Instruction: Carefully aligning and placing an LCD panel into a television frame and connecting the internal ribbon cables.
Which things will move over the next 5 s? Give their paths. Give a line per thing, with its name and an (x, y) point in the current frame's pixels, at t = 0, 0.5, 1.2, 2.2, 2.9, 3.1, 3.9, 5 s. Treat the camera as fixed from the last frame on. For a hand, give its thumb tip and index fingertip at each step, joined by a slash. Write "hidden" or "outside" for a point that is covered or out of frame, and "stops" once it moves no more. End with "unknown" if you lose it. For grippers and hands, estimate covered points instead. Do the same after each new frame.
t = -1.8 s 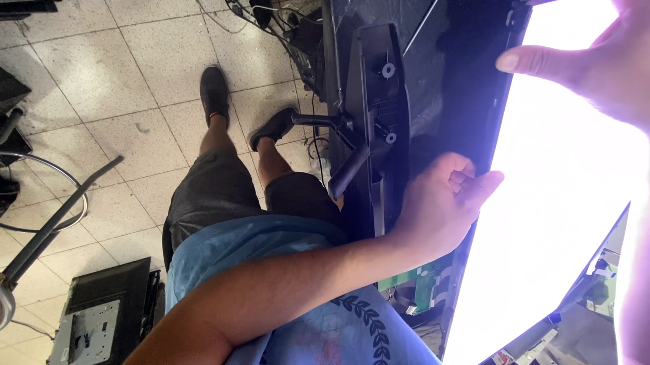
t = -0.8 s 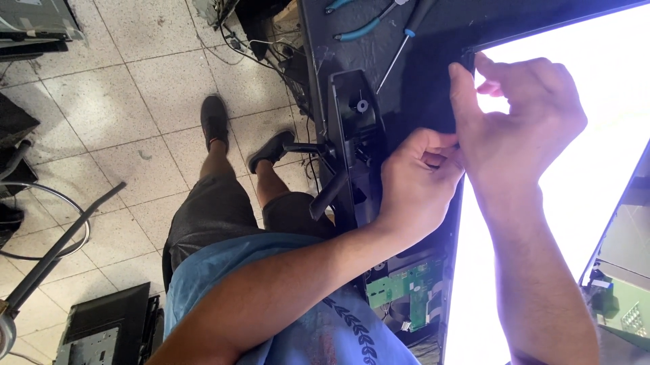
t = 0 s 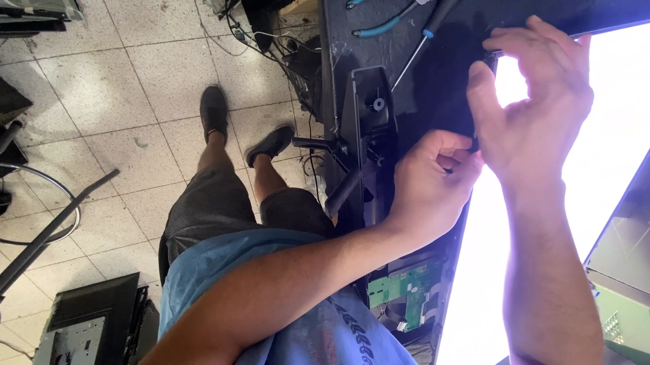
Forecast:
left hand: (477, 155)/(471, 148) (478, 153)/(470, 152) (472, 153)/(466, 146) (477, 89)/(461, 63) (488, 108)/(479, 104) (488, 102)/(484, 105) (481, 94)/(484, 105) (468, 131)/(471, 129)
right hand: (477, 60)/(484, 46) (476, 54)/(495, 39) (477, 70)/(484, 61) (499, 50)/(497, 37) (490, 58)/(495, 42) (486, 78)/(497, 41) (490, 53)/(497, 34) (487, 50)/(493, 19)

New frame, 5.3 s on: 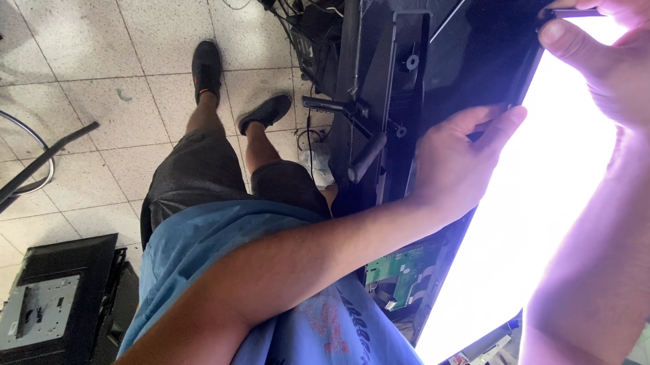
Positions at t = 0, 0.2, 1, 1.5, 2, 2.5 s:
left hand: (517, 112)/(512, 113) (526, 127)/(506, 112) (539, 213)/(507, 143) (322, 200)/(345, 190) (349, 200)/(351, 209) (414, 237)/(410, 239)
right hand: (548, 23)/outside (576, 21)/(606, 23) (509, 222)/(477, 202) (507, 165)/(489, 151) (426, 139)/(434, 121) (441, 331)/(444, 304)

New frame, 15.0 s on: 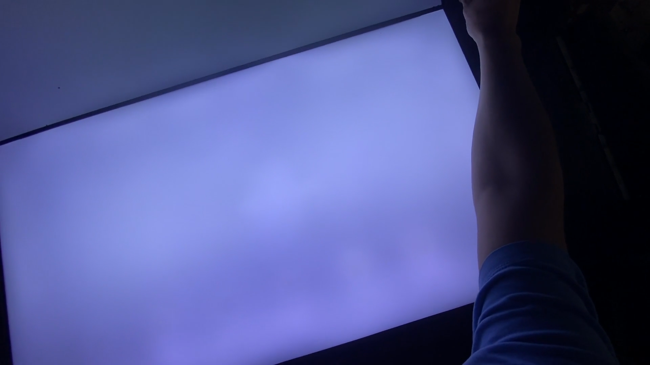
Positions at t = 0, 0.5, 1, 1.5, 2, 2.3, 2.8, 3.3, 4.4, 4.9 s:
large black LCD panel: hidden (165, 38) (281, 17) (240, 181) (257, 179) (260, 183) (257, 180) (244, 190) (263, 169) (265, 167)

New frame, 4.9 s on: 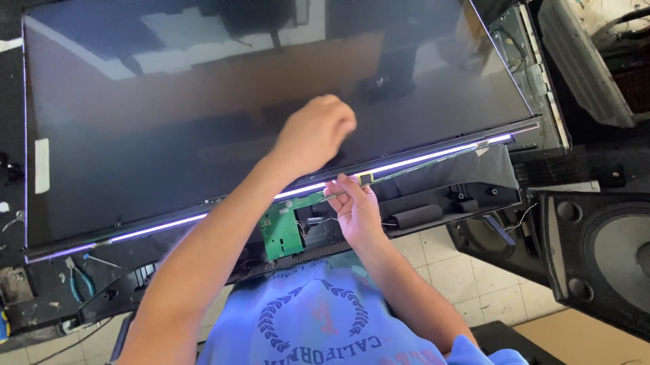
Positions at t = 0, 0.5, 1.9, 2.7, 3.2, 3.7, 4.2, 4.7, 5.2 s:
large black LCD panel: (264, 86) (262, 92) (255, 89) (243, 95) (231, 108) (233, 105) (241, 104) (264, 102) (249, 117)
left hand: (349, 130)/(342, 138) outside (166, 215)/(163, 205) (158, 220)/(159, 223) (172, 227)/(176, 221) (173, 229)/(177, 223) (174, 229)/(176, 224) (192, 229)/(193, 225) (174, 230)/(178, 226)
right hand: (343, 177)/(349, 181) (341, 175)/(348, 177) (354, 164)/(359, 166) (351, 168)/(355, 171) (349, 182)/(349, 179) (359, 180)/(349, 176) (351, 188)/(349, 181) (369, 188)/(365, 182) (364, 192)/(360, 180)

